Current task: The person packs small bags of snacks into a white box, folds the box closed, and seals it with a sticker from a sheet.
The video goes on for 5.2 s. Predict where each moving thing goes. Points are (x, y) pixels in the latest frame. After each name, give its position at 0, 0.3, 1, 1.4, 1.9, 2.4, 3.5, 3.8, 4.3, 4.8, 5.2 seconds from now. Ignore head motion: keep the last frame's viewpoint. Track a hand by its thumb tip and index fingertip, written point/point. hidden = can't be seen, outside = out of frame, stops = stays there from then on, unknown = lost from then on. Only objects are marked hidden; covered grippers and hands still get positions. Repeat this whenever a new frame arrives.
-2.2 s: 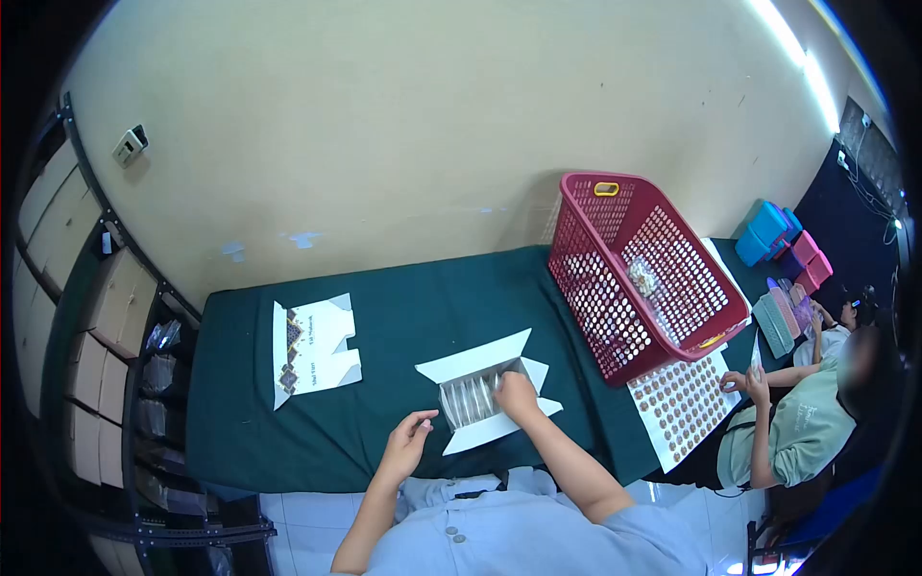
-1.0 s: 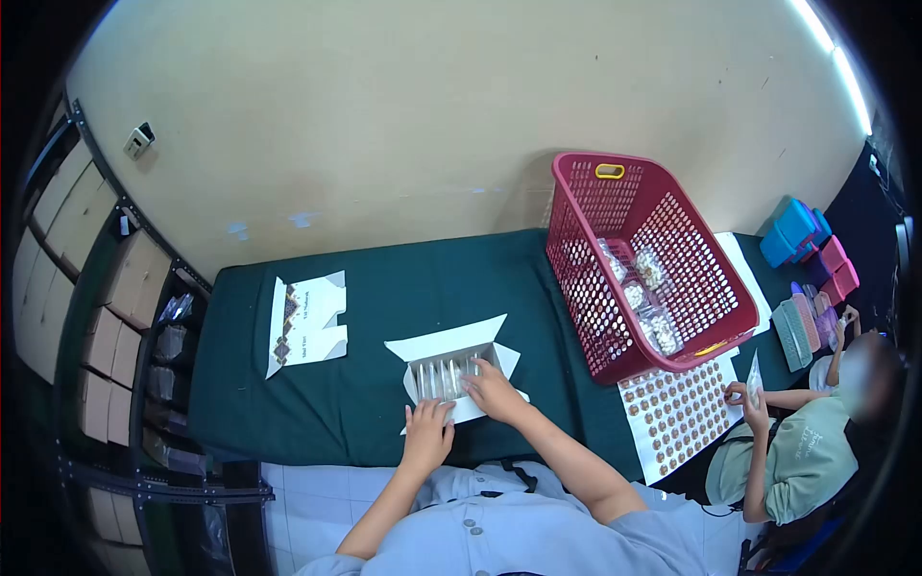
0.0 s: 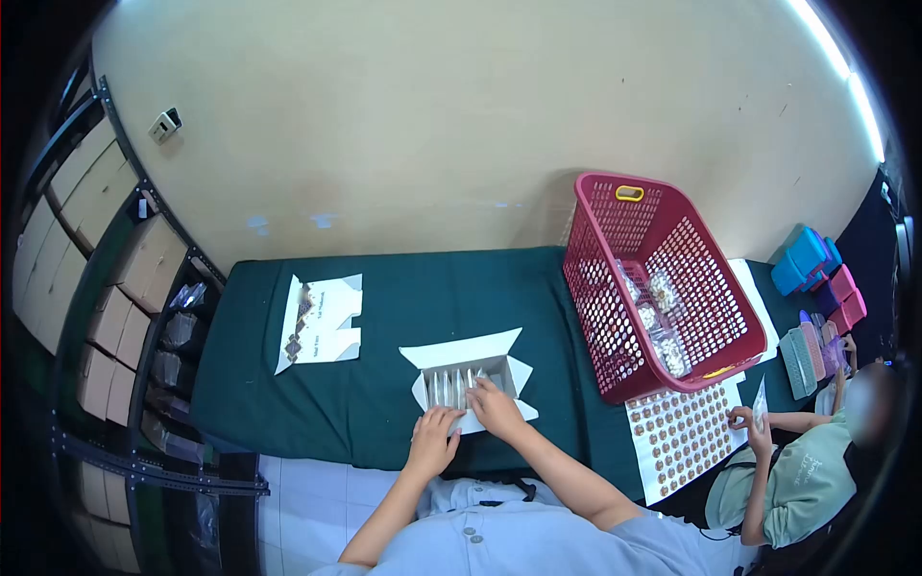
white cardboard box with open flaps: (467, 384) (462, 388) (406, 394) stops
clear bag of white snacks: (475, 384) (466, 387) (406, 392) (416, 396) (407, 396) (409, 394) (417, 395) stops
left hand: (458, 434)/(461, 415) (440, 433)/(446, 415) (378, 429)/(385, 419) (376, 428)/(392, 412) (380, 429)/(390, 413) (402, 431)/(391, 411) (416, 417)/(403, 400) (408, 417)/(398, 401) (398, 418)/(395, 402) unknown
right hand: (470, 400)/(468, 393) (462, 402)/(458, 389) (394, 414)/(396, 391) (409, 403)/(412, 397) (402, 408)/(389, 386) (406, 403)/(402, 387) (418, 402)/(424, 395) (425, 401)/(420, 381) (415, 391)/(423, 395) (420, 394)/(430, 395) (407, 400)/(433, 386)

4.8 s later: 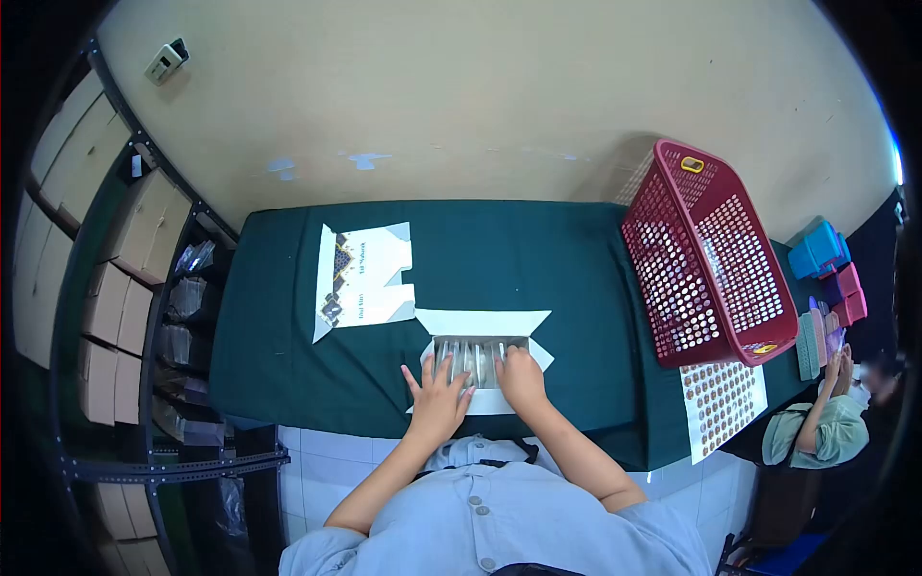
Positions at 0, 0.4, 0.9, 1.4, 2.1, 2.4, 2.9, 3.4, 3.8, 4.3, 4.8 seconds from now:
right hand: (497, 360)/(507, 360) (484, 367)/(508, 350) (497, 355)/(500, 351) (485, 372)/(494, 352) (531, 362)/(520, 335) (517, 367)/(502, 350) (517, 359)/(511, 335) (507, 358)/(514, 353) (488, 355)/(496, 360) (506, 351)/(510, 358) (521, 348)/(515, 339)

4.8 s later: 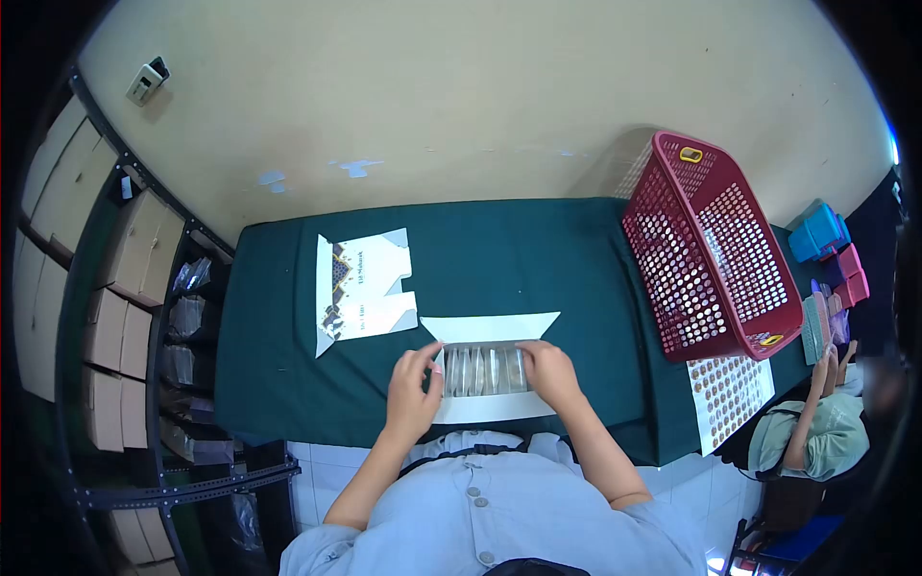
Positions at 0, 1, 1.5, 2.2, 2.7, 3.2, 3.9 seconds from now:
clear bag of white snacks: hidden hidden (762, 296) (687, 307) (747, 190) (690, 300) (529, 354)
left hand: (438, 372)/(437, 344) (487, 393)/(499, 368) (701, 318)/(722, 301) (722, 253)/(726, 242) (733, 233)/(737, 219) (703, 321)/(690, 298) (532, 375)/(528, 348)
right hand: (529, 355)/(522, 345) (544, 372)/(527, 344) (782, 313)/(785, 297) (693, 311)/(696, 305) (754, 208)/(754, 196) (711, 325)/(718, 298) (550, 367)/(533, 355)

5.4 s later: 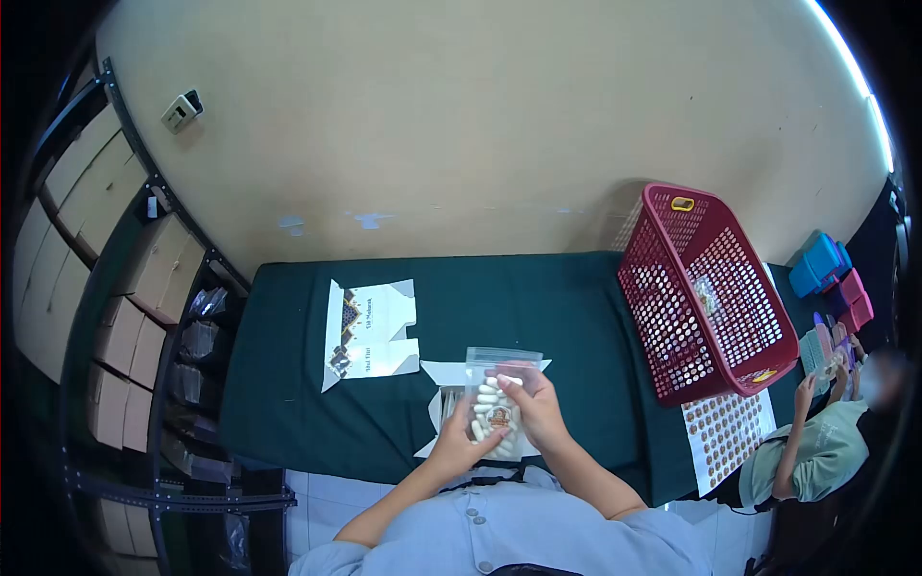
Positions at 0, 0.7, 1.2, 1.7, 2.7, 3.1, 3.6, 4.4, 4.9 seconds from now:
clear bag of white snacks: (498, 405) (492, 444) (471, 396) (486, 429) (513, 417) (524, 430) (520, 426) (571, 370) (527, 399)
left hand: (502, 429)/(485, 394) (466, 422)/(478, 410) (482, 408)/(478, 381) (467, 416)/(482, 403) (512, 417)/(504, 395) (513, 415)/(515, 398) (509, 404)/(518, 404) (513, 429)/(519, 420) (506, 436)/(504, 420)
right hand: (498, 383)/(494, 368) (507, 411)/(487, 415) (480, 382)/(490, 355) (508, 397)/(492, 398) (538, 392)/(524, 383) (566, 416)/(536, 406) (562, 418)/(537, 399) (591, 367)/(595, 364) (528, 402)/(539, 396)

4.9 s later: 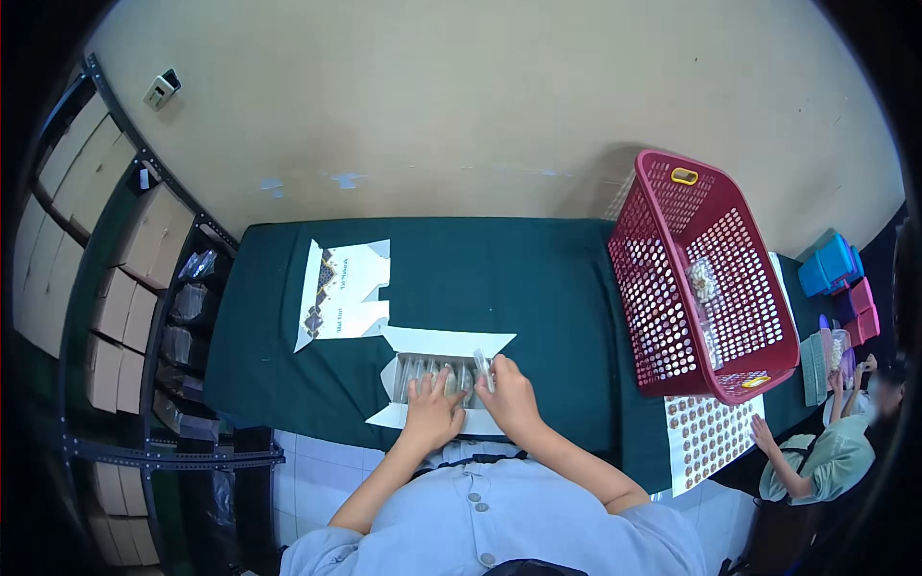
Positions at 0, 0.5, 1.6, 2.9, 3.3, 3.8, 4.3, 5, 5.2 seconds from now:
clear bag of white snacks: (484, 374) (480, 385) (484, 387) (480, 381) (474, 374) (472, 381) (465, 386) (464, 403) (461, 394)
left hand: (461, 410)/(463, 393) (468, 416)/(466, 395) (469, 416)/(468, 399) (470, 404)/(465, 400) (449, 378)/(450, 372) (457, 380)/(457, 382) (462, 387)/(460, 383) (457, 379)/(457, 347) (462, 387)/(460, 378)
right hand: (482, 378)/(494, 373) (473, 385)/(481, 384) (496, 389)/(482, 382) (484, 390)/(479, 356) (502, 367)/(501, 367) (496, 372)/(500, 377) (494, 374)/(493, 362) (480, 383)/(476, 379) (479, 380)/(479, 373)

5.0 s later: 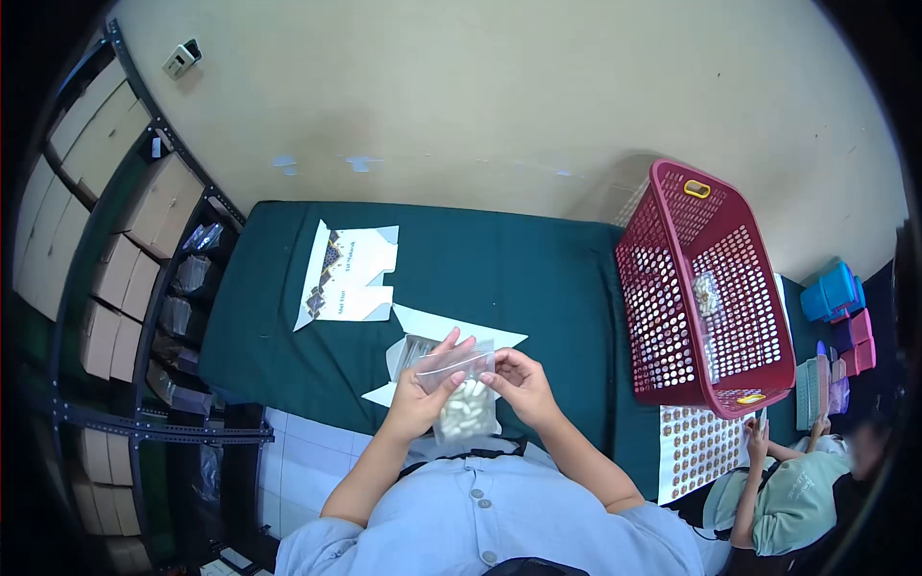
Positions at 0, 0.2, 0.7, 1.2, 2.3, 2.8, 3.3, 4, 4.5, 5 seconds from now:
white cardboard box with open flaps: (448, 370) (448, 370) (448, 370) (448, 370) (471, 384) stops
clear bag of white snacks: (464, 393) (462, 384) (484, 361) (493, 350) (505, 379) stops
left hand: (459, 368)/(461, 336) (463, 377)/(461, 368) (463, 372)/(468, 361) (486, 391)/(493, 377) (429, 394)/(417, 383) (433, 398)/(422, 386) (422, 380)/(416, 349) (446, 407)/(457, 393) (440, 402)/(447, 379) (483, 399)/(499, 380)
right hand: (481, 374)/(478, 370) (480, 371)/(481, 364) (516, 335)/(504, 338) (498, 356)/(504, 327) (510, 373)/(512, 361) (494, 381)/(490, 371) (503, 375)/(505, 365) (479, 383)/(500, 374) (470, 381)/(491, 374) (509, 380)/(516, 357)

